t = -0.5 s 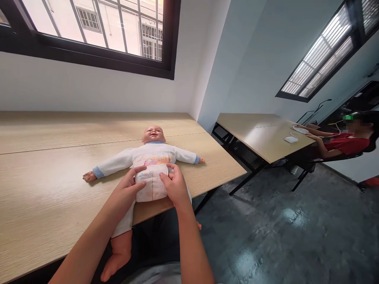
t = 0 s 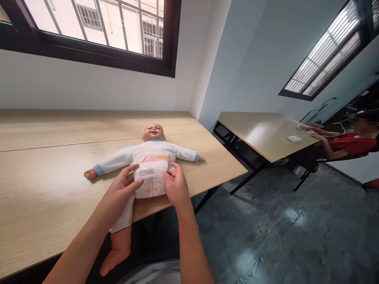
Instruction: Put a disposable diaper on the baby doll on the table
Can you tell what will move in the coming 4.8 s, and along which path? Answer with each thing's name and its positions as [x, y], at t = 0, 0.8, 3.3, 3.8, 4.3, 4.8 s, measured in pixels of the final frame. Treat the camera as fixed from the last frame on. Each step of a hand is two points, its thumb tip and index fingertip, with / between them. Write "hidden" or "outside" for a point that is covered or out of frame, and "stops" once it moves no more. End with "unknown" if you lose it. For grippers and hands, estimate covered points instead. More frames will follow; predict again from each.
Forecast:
baby doll in white outfit: [154, 158] [151, 158] [145, 162] [147, 162] [126, 158] [115, 158]
white printed disposable diaper: [152, 177] [149, 176] [146, 186] [151, 184] [134, 179] [126, 178]
left hand: [144, 176]/[141, 164] [119, 199]/[130, 178] [128, 213]/[128, 193] [118, 166]/[116, 152] [97, 163]/[102, 157] [92, 165]/[96, 158]
right hand: [165, 172]/[169, 164] [155, 187]/[160, 172] [143, 181]/[147, 161] [174, 159]/[173, 149] [152, 154]/[146, 146] [149, 152]/[143, 149]

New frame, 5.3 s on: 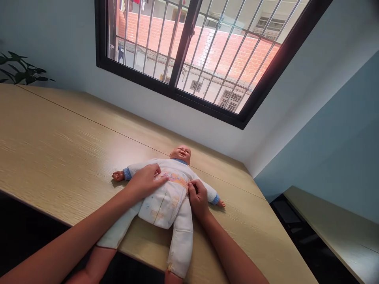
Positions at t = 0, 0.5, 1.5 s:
left hand: [167, 177]/[160, 176] [161, 172]/[158, 178] [145, 175]/[146, 178]

